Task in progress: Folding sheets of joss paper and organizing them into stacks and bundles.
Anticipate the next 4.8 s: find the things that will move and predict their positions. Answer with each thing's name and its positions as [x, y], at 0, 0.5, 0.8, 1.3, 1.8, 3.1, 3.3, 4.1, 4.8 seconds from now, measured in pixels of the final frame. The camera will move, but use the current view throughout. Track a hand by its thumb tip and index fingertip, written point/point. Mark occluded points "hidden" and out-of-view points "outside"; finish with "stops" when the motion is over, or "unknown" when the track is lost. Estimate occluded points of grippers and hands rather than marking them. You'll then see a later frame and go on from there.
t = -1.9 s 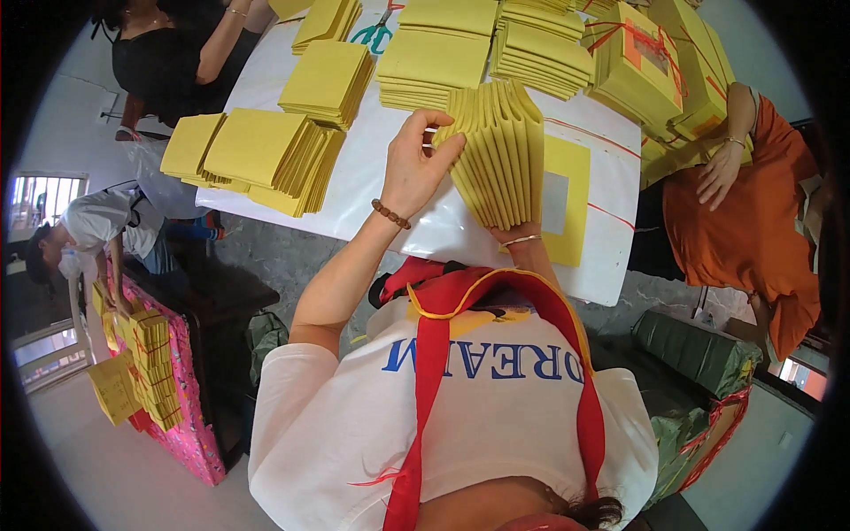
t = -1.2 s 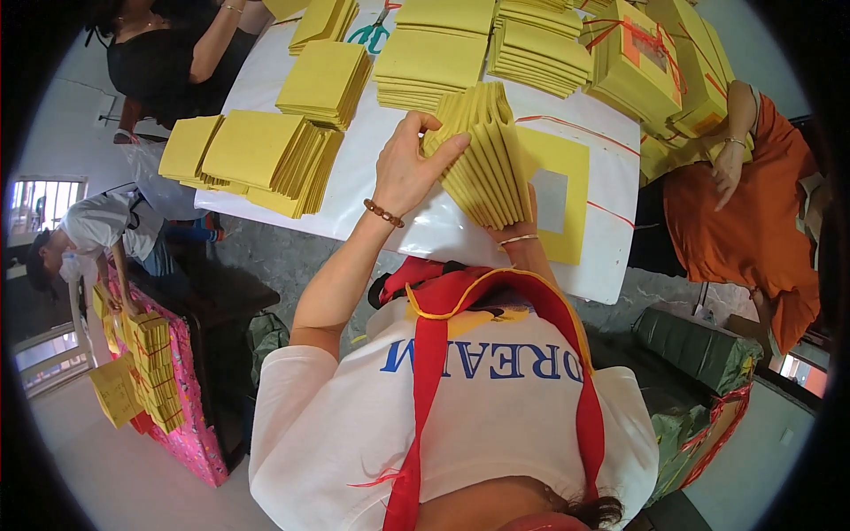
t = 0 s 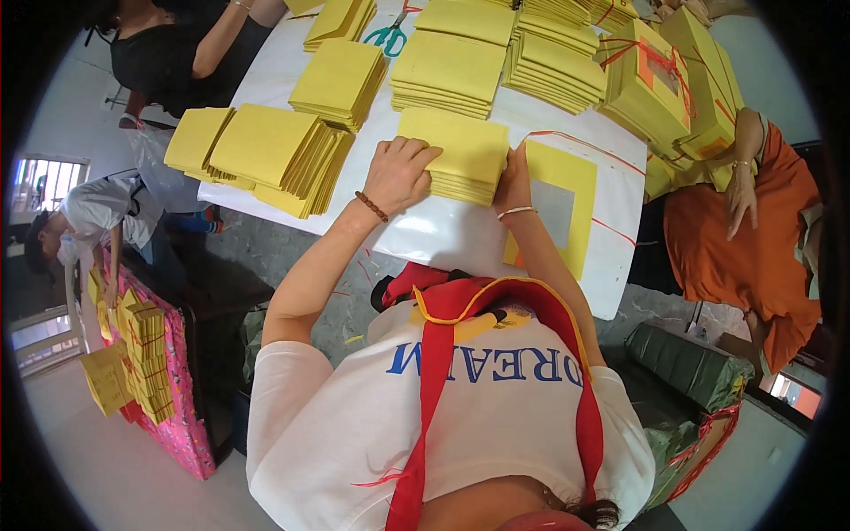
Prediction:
thick stack of folded yellow joss paper: [452, 154] [457, 160] [428, 144] [416, 135] [414, 132] [414, 132] [414, 132] [414, 132] [420, 138]
thin bunch of folded yellow joss paper: [453, 137] [459, 124] [350, 76] [350, 92] [510, 164] [531, 228] [456, 231] [419, 222] [419, 222]
left hand: [420, 172]/[437, 149] [418, 141]/[426, 127] [335, 128]/[338, 119] [331, 143]/[334, 132] [448, 186]/[454, 165] [491, 238]/[512, 216] [426, 250]/[451, 229] [364, 174]/[362, 172] [380, 130]/[379, 138]
right hand: [518, 142]/[490, 137] [493, 153]/[495, 139] [468, 152]/[480, 138] [452, 140]/[463, 130] [541, 151]/[549, 139] [600, 241]/[614, 224] [597, 238]/[610, 220] [524, 179]/[522, 165] [438, 156]/[453, 134]

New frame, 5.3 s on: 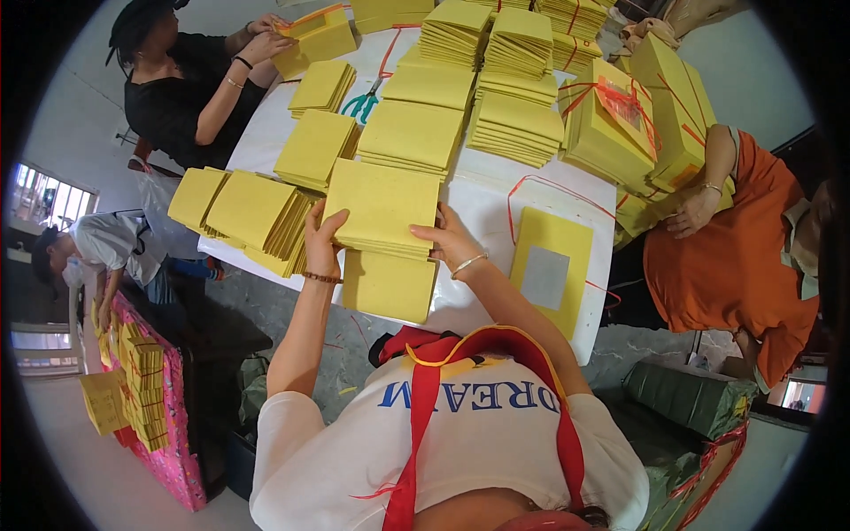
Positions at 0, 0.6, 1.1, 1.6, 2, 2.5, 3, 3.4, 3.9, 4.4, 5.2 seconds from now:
thick stack of folded yellow joss paper: [382, 207] [434, 235] [450, 198] [439, 58] [442, 42] [442, 44] [451, 110] stops
thin bunch of folded yellow joss paper: [388, 284] [388, 284] [388, 284] [388, 284] [388, 284] [388, 284] [388, 284] [388, 284] [408, 247] [406, 225] [403, 225]
left hand: [343, 212]/[327, 200] [369, 199]/[390, 157] [393, 135]/[400, 125] [408, 56]/[416, 52] [412, 52]/[420, 48] [413, 56]/[419, 60] [403, 37]/[381, 39] [379, 259]/[373, 217] [400, 278]/[403, 239] [400, 255]/[401, 217] [471, 278]/[478, 255]
right hand: [411, 229]/[430, 204] [538, 182]/[462, 182] [488, 204]/[471, 180] [471, 65]/[459, 65] [455, 73]/[463, 78] [443, 86]/[454, 80] [450, 97]/[474, 79] [504, 208]/[496, 194] [561, 264]/[558, 251] [561, 302]/[579, 286] [542, 289]/[553, 272]

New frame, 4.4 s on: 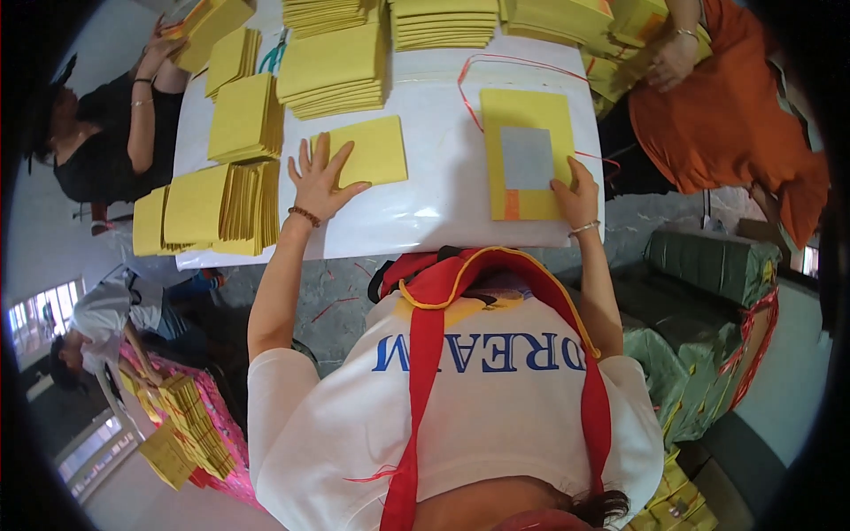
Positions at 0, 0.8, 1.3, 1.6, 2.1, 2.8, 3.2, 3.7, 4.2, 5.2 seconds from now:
yellow joss paper sheets with silver foil: [527, 154] [527, 154] [494, 145] [496, 145] [494, 145] [489, 141] [490, 141] [490, 139] [501, 154] [491, 162]
left hand: [365, 186]/[351, 148] [446, 182]/[445, 156] [459, 201]/[464, 188] [456, 190]/[457, 187] [456, 187]/[454, 186] [455, 176]/[456, 182] [455, 176]/[459, 180] [458, 200]/[464, 180] [441, 177]/[466, 164] [447, 166]/[440, 163]
right hand: [555, 181]/[568, 159] [528, 172]/[534, 150] [525, 176]/[518, 175] [539, 170]/[518, 174] [547, 165]/[519, 172] [520, 192]/[520, 168] [520, 192]/[521, 167] [521, 188]/[520, 174] [538, 185]/[543, 167] [519, 177]/[528, 155]

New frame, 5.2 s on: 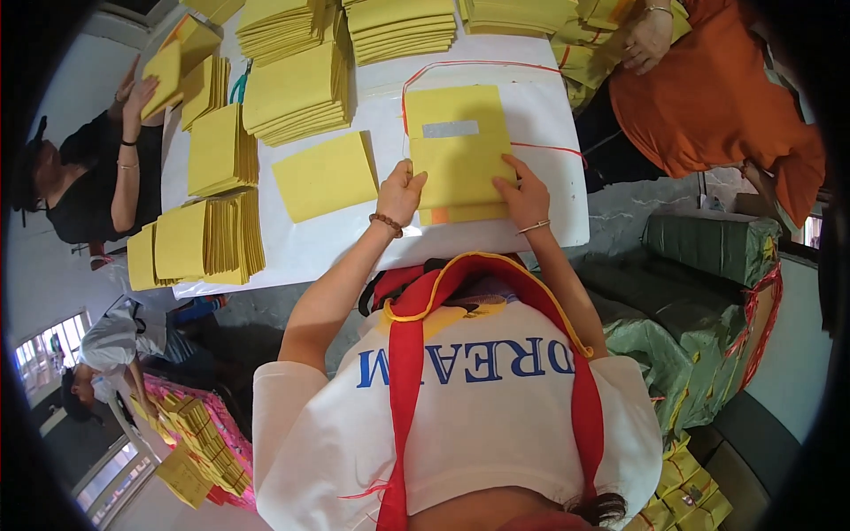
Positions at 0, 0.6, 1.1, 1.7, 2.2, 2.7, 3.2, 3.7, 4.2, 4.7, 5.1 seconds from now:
yellow joss paper sheets with silver foil: [461, 171] [460, 172] [463, 168] [463, 166] [315, 182] [325, 179] stops
left hand: [422, 177]/[416, 175] [475, 187]/[472, 159] [468, 204]/[473, 176] [477, 185]/[486, 164] [334, 195]/[334, 168] [341, 200]/[343, 173] [352, 205]/[345, 179] [437, 218]/[438, 199] [438, 195]/[437, 193] [433, 188]/[435, 189] [433, 186]/[434, 187]
right hand: [495, 182]/[503, 158] [491, 184]/[501, 161] [473, 187]/[482, 154] [530, 168]/[531, 144] [509, 180]/[508, 161] [510, 181]/[507, 167] [496, 194]/[495, 175] [493, 195]/[491, 176] [519, 167]/[500, 165] [509, 183]/[501, 164] [503, 197]/[499, 167]

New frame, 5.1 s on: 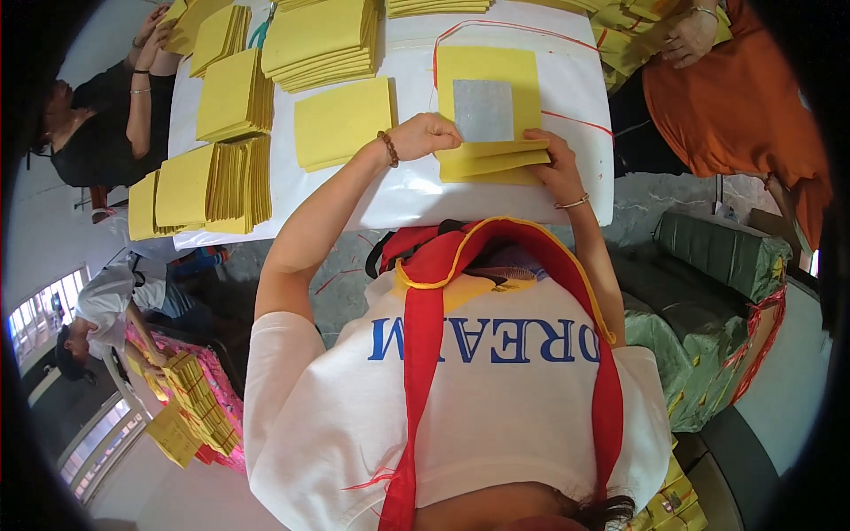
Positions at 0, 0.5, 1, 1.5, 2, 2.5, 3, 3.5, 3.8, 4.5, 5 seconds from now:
yellow joss paper sheets with silver foil: [489, 109] [488, 109] [487, 110] [488, 109] [488, 107] [489, 106] [491, 106] [493, 145] [489, 150] [485, 141] [489, 139]
left hand: [456, 144]/[457, 147] [457, 166]/[481, 155] [451, 186]/[468, 171] [452, 169]/[455, 166] [450, 162]/[449, 161] [452, 165]/[446, 162] [454, 162]/[454, 148] [443, 175]/[465, 166] [451, 182]/[458, 169] [447, 133]/[432, 143] [448, 138]/[436, 122]
right hand: [528, 166]/[527, 134] [527, 151]/[527, 139] [528, 152]/[527, 140] [529, 152]/[528, 141] [529, 152]/[529, 140] [529, 153]/[528, 139] [531, 155]/[531, 143] [539, 183]/[539, 159] [524, 193]/[524, 175] [519, 155]/[525, 131] [516, 154]/[526, 128]

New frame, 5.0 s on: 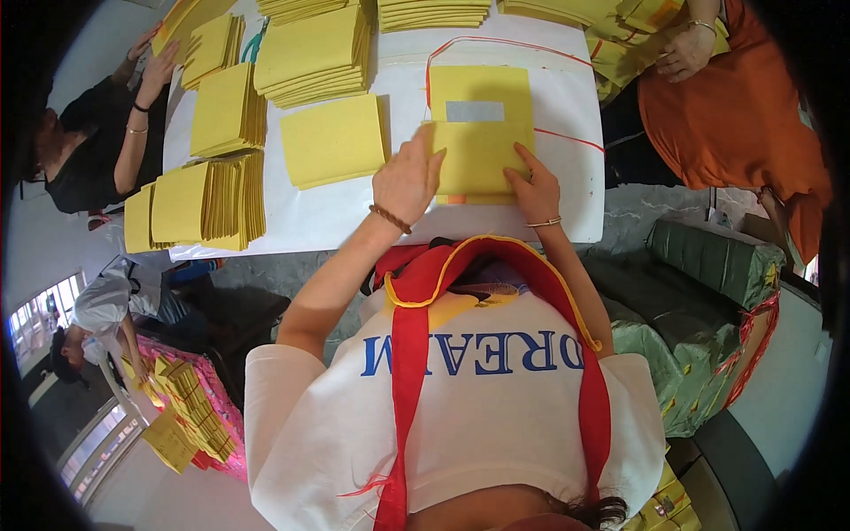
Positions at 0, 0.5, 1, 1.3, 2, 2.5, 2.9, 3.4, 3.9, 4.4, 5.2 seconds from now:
yellow joss paper sheets with silver foil: [479, 158] [472, 161] [472, 160] [476, 159] [425, 150] [337, 140] stops
yellow joss paper sheets with silver foil: hidden hidden hidden hidden [458, 146] [458, 146] [458, 146] [458, 146] [479, 146] [481, 142] [478, 137]
left hand: [438, 158]/[427, 142] [486, 184]/[489, 149] [480, 207]/[491, 164] [486, 206]/[495, 165] [403, 174]/[421, 142] [337, 164]/[351, 135] [356, 173]/[353, 138] [354, 153]/[351, 139] [452, 199]/[453, 181] [452, 173]/[452, 169] [450, 163]/[451, 167]
right hand: [506, 172]/[517, 145] [498, 178]/[513, 146] [530, 163]/[519, 140] [558, 131]/[539, 125] [551, 128]/[535, 126] [534, 137]/[532, 124] [535, 140]/[534, 126] [525, 160]/[525, 142] [517, 172]/[516, 155] [534, 155]/[524, 154] [522, 173]/[524, 151]

